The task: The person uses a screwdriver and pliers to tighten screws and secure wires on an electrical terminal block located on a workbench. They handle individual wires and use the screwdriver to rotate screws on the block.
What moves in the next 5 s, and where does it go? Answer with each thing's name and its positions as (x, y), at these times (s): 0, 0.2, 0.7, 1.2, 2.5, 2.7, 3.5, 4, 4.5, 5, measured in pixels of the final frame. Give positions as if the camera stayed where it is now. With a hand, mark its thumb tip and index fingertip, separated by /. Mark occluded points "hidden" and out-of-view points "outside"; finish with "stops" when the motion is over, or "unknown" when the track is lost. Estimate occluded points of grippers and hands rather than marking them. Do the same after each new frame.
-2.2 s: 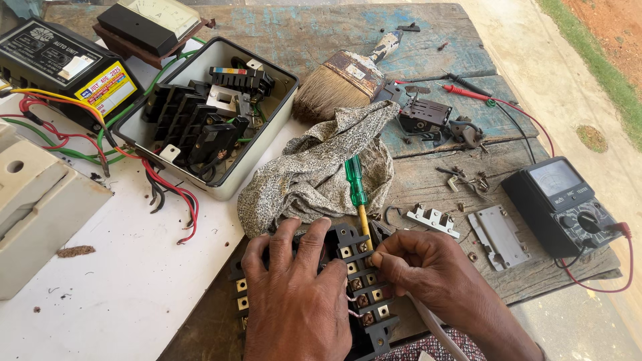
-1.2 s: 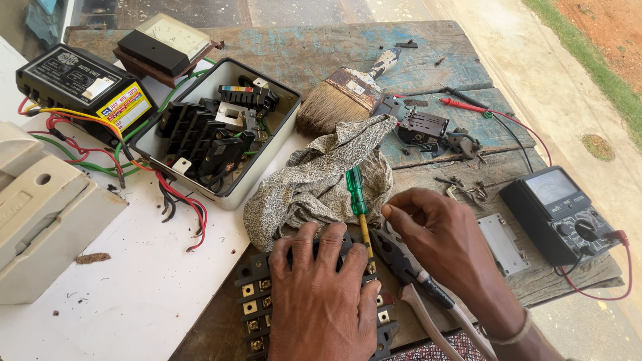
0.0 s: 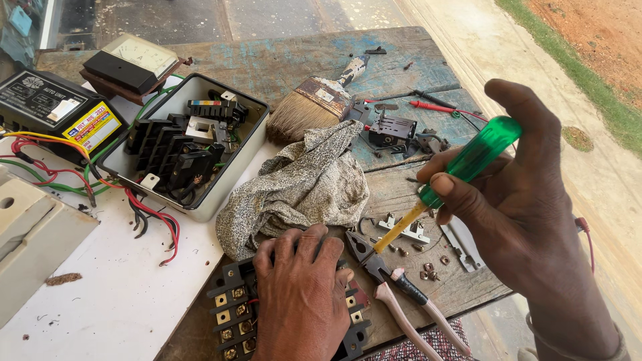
green-handled screwdriver: (429, 199) (421, 213) (417, 219) (419, 219) (400, 249) (395, 249) (395, 230) (390, 244) (400, 229) (384, 239)
left hand: (334, 284)/(333, 245) (338, 283)/(336, 246) (338, 281)/(343, 254) (333, 288)/(344, 259) (330, 287)/(344, 257) (329, 291)/(343, 257) (377, 265)/(358, 251) (383, 265)/(372, 256) (384, 266)/(376, 245) (371, 259)/(360, 258)
right hand: (435, 184)/(487, 99) (434, 202)/(490, 112) (429, 211)/(480, 133) (437, 209)/(501, 127) (403, 264)/(449, 202) (394, 262)/(439, 197) (368, 228)/(438, 152) (388, 256)/(389, 169) (376, 234)/(412, 157) (374, 268)/(407, 178)

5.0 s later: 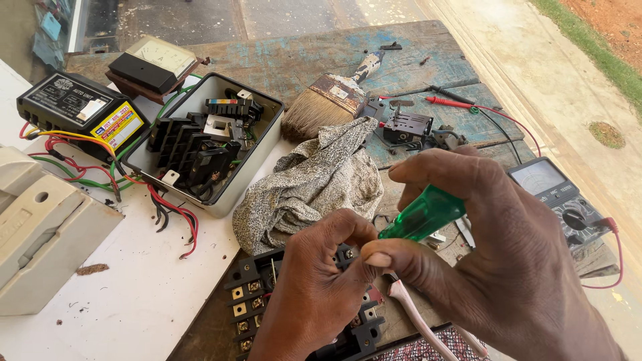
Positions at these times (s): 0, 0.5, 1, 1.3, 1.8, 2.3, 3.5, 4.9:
green-handled screwdriver: (396, 232) (394, 231) (394, 233) (401, 228) (394, 236) (392, 235) (376, 219) (358, 230)
left hand: (384, 253)/(373, 252) (390, 249)/(383, 252) (389, 250)/(392, 248) (392, 250)/(384, 251) (389, 250)/(388, 239) (391, 259)/(390, 250) (326, 310)/(323, 249) (324, 302)/(317, 242)
right hand: (387, 260)/(421, 171) (393, 259)/(412, 156) (399, 253)/(410, 162) (373, 246)/(403, 152) (390, 254)/(403, 169) (383, 249)/(389, 167) (409, 110)/(408, 180) (368, 138)/(377, 198)

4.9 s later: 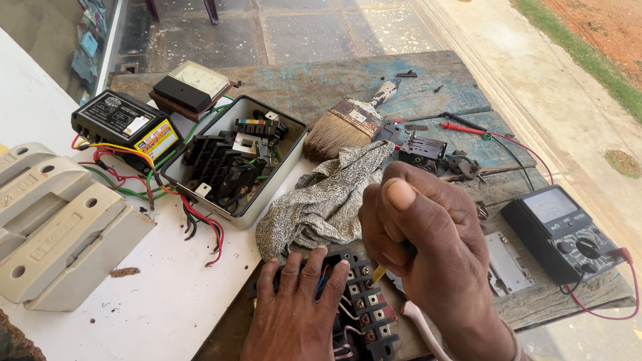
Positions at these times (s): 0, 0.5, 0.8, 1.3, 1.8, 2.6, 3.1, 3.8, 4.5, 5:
green-handled screwdriver: (392, 256) (421, 254) (408, 247) (405, 263) (403, 272) (394, 260) (406, 235) (361, 247) stops
small metal terminal screw with washer: hidden hidden hidden hidden hidden hidden hidden hidden (397, 260) (402, 293)
left hand: (342, 320)/(337, 260) (354, 316)/(340, 259) (350, 314)/(340, 262) (352, 314)/(342, 267) (343, 304)/(346, 270) (347, 320)/(340, 269) (353, 330)/(339, 266) (342, 318)/(340, 272) (377, 301)/(362, 268) (400, 302)/(388, 296)
right hand: (404, 173)/(409, 226) (489, 190)/(472, 238) (424, 229)/(445, 263) (436, 160)/(435, 232) (443, 218)/(444, 272) (417, 194)/(408, 238) (403, 167)/(404, 160) (402, 250)/(387, 236) (408, 274)/(398, 262) (419, 290)/(402, 292)

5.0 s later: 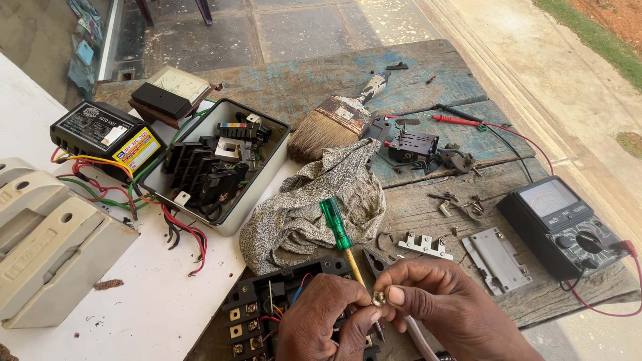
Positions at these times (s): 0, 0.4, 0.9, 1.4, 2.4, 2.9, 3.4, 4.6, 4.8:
small metal terminal screw with washer: (379, 298) (375, 307) (375, 307) (379, 310) (364, 305) (361, 303) (357, 303) (359, 302) hidden
left hand: (377, 307)/(365, 301) (370, 310)/(366, 299) (369, 313)/(364, 303) (374, 316)/(367, 310) (338, 333)/(343, 307) (344, 342)/(347, 308) (341, 353)/(340, 302) (337, 348)/(338, 298) (340, 338)/(340, 295)
right hand: (397, 294)/(381, 295) (391, 305)/(381, 307) (389, 308)/(378, 308) (391, 309)/(383, 305) (372, 304)/(366, 316) (364, 302)/(364, 306) (356, 302)/(362, 311) (367, 291)/(377, 310) (360, 251)/(368, 257)

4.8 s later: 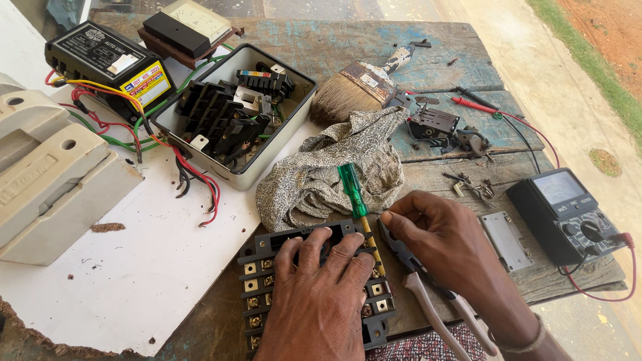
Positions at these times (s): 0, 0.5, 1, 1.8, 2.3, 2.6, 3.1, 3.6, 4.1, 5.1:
green-handled screwdriver: (363, 219) (375, 215) (442, 207) (437, 231) (438, 250) (462, 252) (461, 254) (455, 265) (443, 258) (433, 245)
left hand: (361, 302)/(363, 260) (365, 296)/(366, 260) (360, 281)/(378, 242) (365, 282)/(389, 253) (367, 281)/(389, 254) (367, 284)/(390, 258) (374, 278)/(392, 256) (444, 293)/(428, 248) (425, 275)/(430, 261) (435, 280)/(427, 256)
right hand: (387, 218)/(391, 226) (364, 205)/(380, 160) (442, 196)/(478, 100) (444, 246)/(493, 150) (439, 273)/(509, 200) (442, 249)/(526, 171) (452, 265)/(481, 186) (457, 282)/(486, 202) (500, 303)/(504, 219) (444, 270)/(482, 187)

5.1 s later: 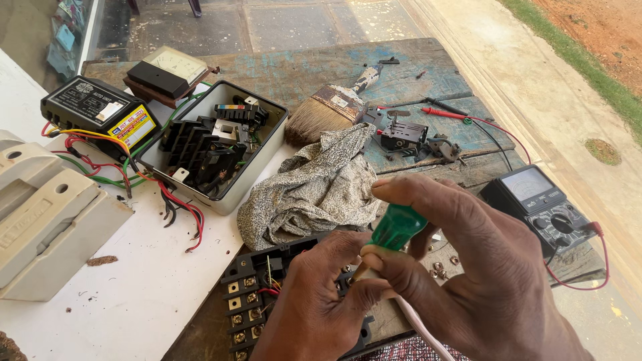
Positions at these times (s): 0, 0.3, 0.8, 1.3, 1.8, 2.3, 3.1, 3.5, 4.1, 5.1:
green-handled screwdriver: (378, 248) (384, 261) (394, 255) (384, 260) (388, 261) (417, 296) (415, 312) (422, 293) (400, 284) (395, 267)
left hand: (386, 279)/(380, 258) (387, 274)/(395, 256) (386, 268)/(383, 263) (387, 271)/(393, 239) (381, 275)/(373, 257) (395, 281)/(389, 271) (392, 281)/(386, 279) (382, 284)/(386, 271) (390, 286)/(384, 277) outside/(345, 257)
right hand: (382, 268)/(403, 193) (377, 289)/(373, 208) (377, 257)/(402, 189) (380, 266)/(372, 196) (386, 259)/(393, 190) (397, 279)/(402, 223) (404, 295)/(386, 229) (418, 281)/(418, 224) (373, 265)/(374, 188) (392, 179)/(425, 228)

